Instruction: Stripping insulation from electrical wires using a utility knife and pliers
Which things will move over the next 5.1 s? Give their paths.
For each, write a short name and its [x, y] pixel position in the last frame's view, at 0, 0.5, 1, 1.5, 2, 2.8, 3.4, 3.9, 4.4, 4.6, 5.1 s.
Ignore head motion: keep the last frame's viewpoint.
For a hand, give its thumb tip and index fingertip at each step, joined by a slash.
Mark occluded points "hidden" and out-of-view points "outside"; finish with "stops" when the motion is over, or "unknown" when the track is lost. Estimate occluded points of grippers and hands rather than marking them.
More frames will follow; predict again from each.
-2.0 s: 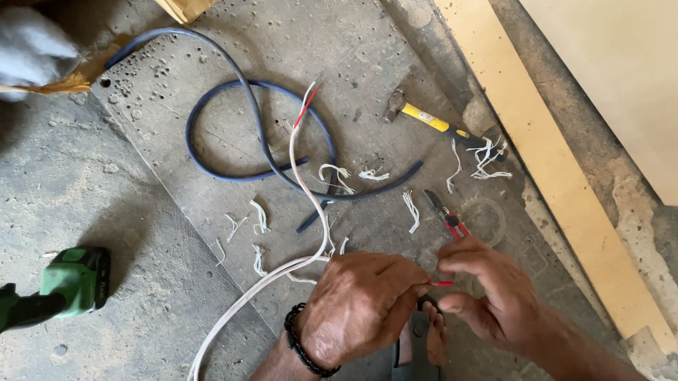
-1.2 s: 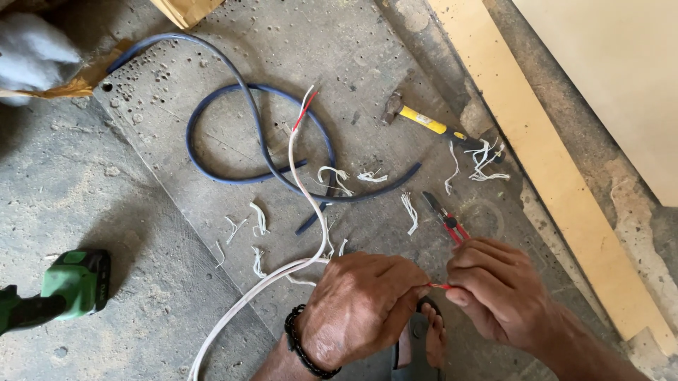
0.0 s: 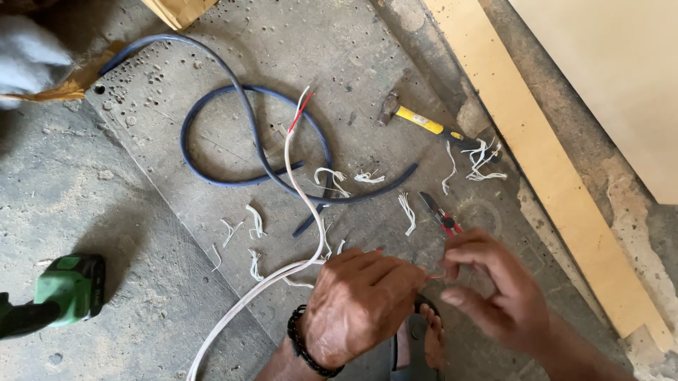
white electrical cable with red and white cores: [295, 267] [298, 263] [293, 265] [291, 263] [288, 266] [291, 264] [279, 271] [278, 274] [278, 273] [278, 276] [279, 283]
red utility knife: [447, 221] [447, 221] [447, 221] [447, 221] [447, 221] [447, 221] [443, 234] [434, 278] [414, 272] [419, 273] [435, 269]
left hand: [412, 290]/[418, 276] [418, 290]/[426, 274] [423, 292]/[426, 285] [426, 291]/[423, 284] [400, 241]/[389, 243] [415, 263]/[409, 255] [375, 232]/[370, 228] [381, 239]/[374, 233] [377, 245]/[369, 238] [376, 250]/[369, 243] [380, 259]/[375, 249]
right hand: [450, 284]/[444, 266] [444, 272]/[443, 285] [440, 289]/[439, 285] [449, 280]/[451, 295] [412, 299]/[404, 260] [432, 250]/[428, 238] [434, 235]/[435, 215] [399, 283]/[416, 235] [390, 286]/[398, 245] [388, 288]/[396, 247] [390, 295]/[395, 248]

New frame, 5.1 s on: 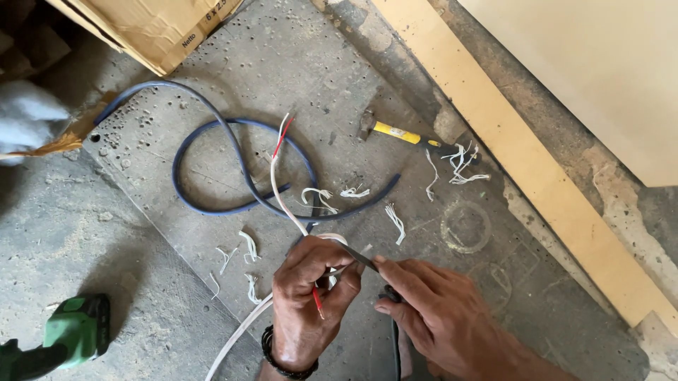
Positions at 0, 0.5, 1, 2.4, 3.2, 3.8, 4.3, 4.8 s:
white electrical cable with red and white cores: [265, 304] [267, 301] [272, 296] [282, 289] [285, 290] [292, 284] [295, 283] [297, 283]
red utility knife: [383, 277] [383, 278] [385, 286] [391, 287] [385, 283] [394, 287] [395, 287] [389, 284]
left hand: [362, 274]/[355, 264] [363, 271]/[355, 266] [351, 271]/[348, 273] [360, 276]/[358, 279] [363, 279]/[362, 276] [360, 276]/[370, 286] [360, 278]/[377, 298] [354, 283]/[373, 296]
right hand: [376, 308]/[376, 261] [372, 307]/[371, 261] [369, 313]/[372, 271] [380, 318]/[382, 279] [375, 315]/[371, 274] [380, 316]/[379, 278] [385, 320]/[382, 279] [385, 314]/[377, 273]

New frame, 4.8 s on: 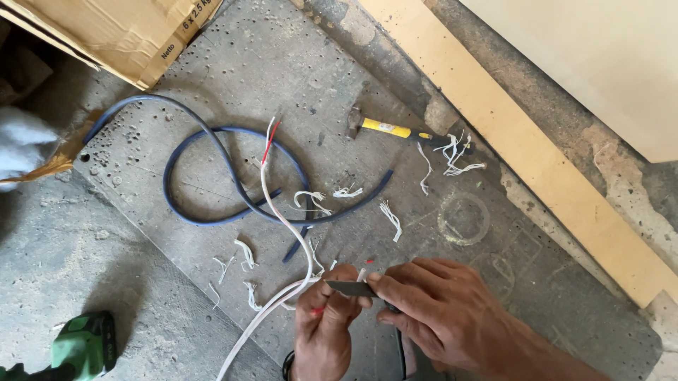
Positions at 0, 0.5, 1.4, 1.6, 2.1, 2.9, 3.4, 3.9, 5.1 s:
white electrical cable with red and white cores: [287, 292] [287, 295] [280, 298] [283, 298] [274, 297] [275, 303] [277, 298] [277, 298] [264, 302]
red utility knife: [374, 292] [383, 292] [417, 249] [425, 242] [419, 232] [419, 232] [419, 232] [419, 232] [408, 292]
left hand: [345, 290]/[365, 301] [343, 287]/[358, 305] [341, 272]/[352, 296] [358, 273]/[372, 293] [386, 295]/[378, 294] [387, 309]/[373, 309] [385, 298]/[379, 296] [382, 306]/[376, 299] [366, 271]/[357, 272]
right hand: [378, 319]/[366, 279] [384, 312]/[376, 277] [411, 260]/[408, 236] [420, 252]/[416, 224] [407, 273]/[400, 286] [395, 294]/[395, 300] [411, 297]/[401, 300] [395, 306]/[396, 311] [410, 313]/[399, 267]

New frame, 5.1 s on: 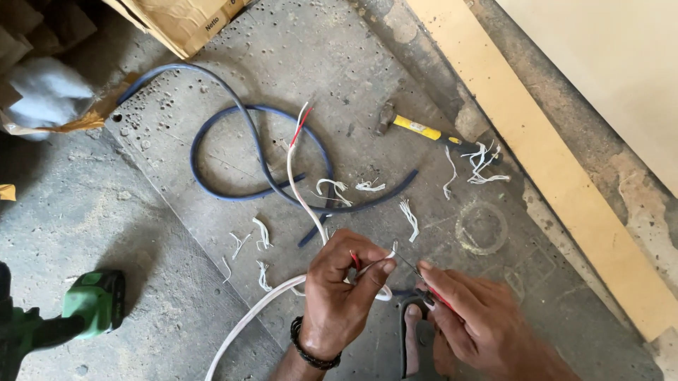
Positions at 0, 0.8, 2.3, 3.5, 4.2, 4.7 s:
white electrical cable with red and white cores: [289, 284] [298, 281] stops
red utility knife: [432, 290] [427, 288] [439, 231] stops
left hand: [392, 264]/[384, 264] [395, 275]/[391, 278] [408, 289]/[401, 284] [419, 286]/[416, 296] [414, 305]/[417, 289] [405, 298]/[400, 298]
right hand: [428, 311]/[425, 264] [431, 304]/[416, 261] [421, 267]/[418, 268] [425, 285]/[435, 296] [430, 301]/[437, 319] [418, 304]/[415, 301]

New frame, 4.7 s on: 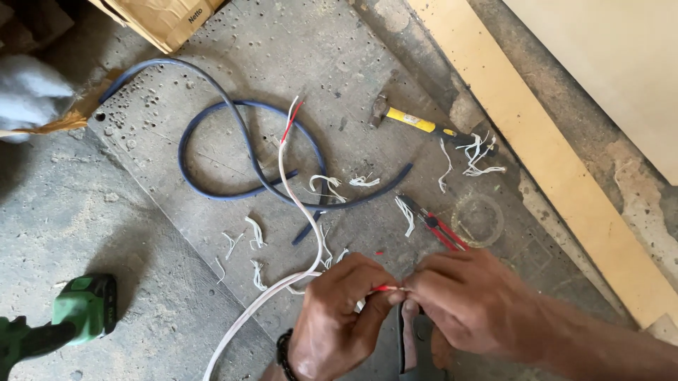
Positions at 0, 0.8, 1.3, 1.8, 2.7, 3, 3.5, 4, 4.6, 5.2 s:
white electrical cable with red and white cores: [292, 279] [291, 278] [292, 278] [288, 280] [284, 282] [285, 278] [286, 278] [281, 281] [283, 275] [277, 277]
left hand: [399, 294]/[394, 294] [394, 302]/[397, 293] [394, 292]/[390, 302] [392, 310]/[403, 299] [392, 299]/[392, 300] [397, 304]/[404, 303] [403, 305]/[399, 304] [414, 337]/[409, 336] [401, 310]/[398, 311] [399, 314]/[404, 311]
right hand: [412, 299]/[409, 297] [417, 304]/[431, 323] [410, 296]/[401, 269] [421, 293]/[431, 308] [415, 301]/[409, 283] [419, 297]/[427, 301] [422, 298]/[425, 295] [426, 324]/[445, 331] [426, 315]/[423, 291] [431, 325]/[431, 295]

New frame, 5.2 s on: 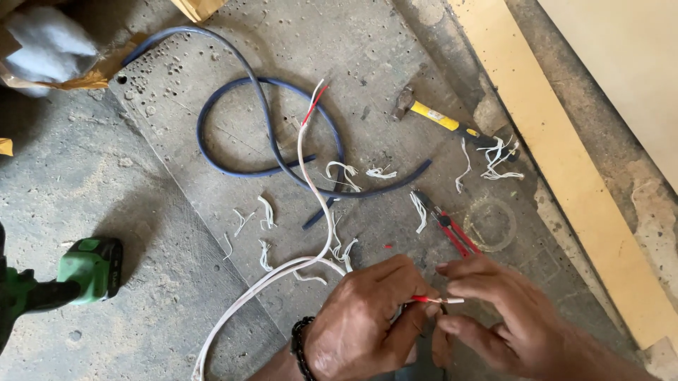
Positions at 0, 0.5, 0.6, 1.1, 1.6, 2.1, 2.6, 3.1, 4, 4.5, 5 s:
white electrical cable with red and white cores: [301, 261] [301, 261] [301, 261] [301, 262] [300, 263] [300, 264] [299, 262] [297, 263] [279, 292] [300, 291] [335, 260]
left hand: [422, 310]/[430, 307] [422, 311]/[426, 307] [425, 309]/[424, 309] [426, 306]/[425, 306] [424, 306]/[425, 304] [425, 308]/[427, 303] [433, 304]/[439, 293] [428, 301]/[421, 307] [366, 229]/[360, 213] [290, 206]/[294, 197] [252, 304]/[252, 300]
right hand: [448, 323]/[451, 293] [450, 306]/[455, 295] [449, 320]/[456, 291] [450, 307]/[461, 293] [453, 313]/[462, 287] [454, 309]/[464, 286] [453, 286]/[452, 294] [446, 300]/[447, 298] [407, 285]/[393, 278] [477, 252]/[449, 243] [510, 120]/[498, 102]

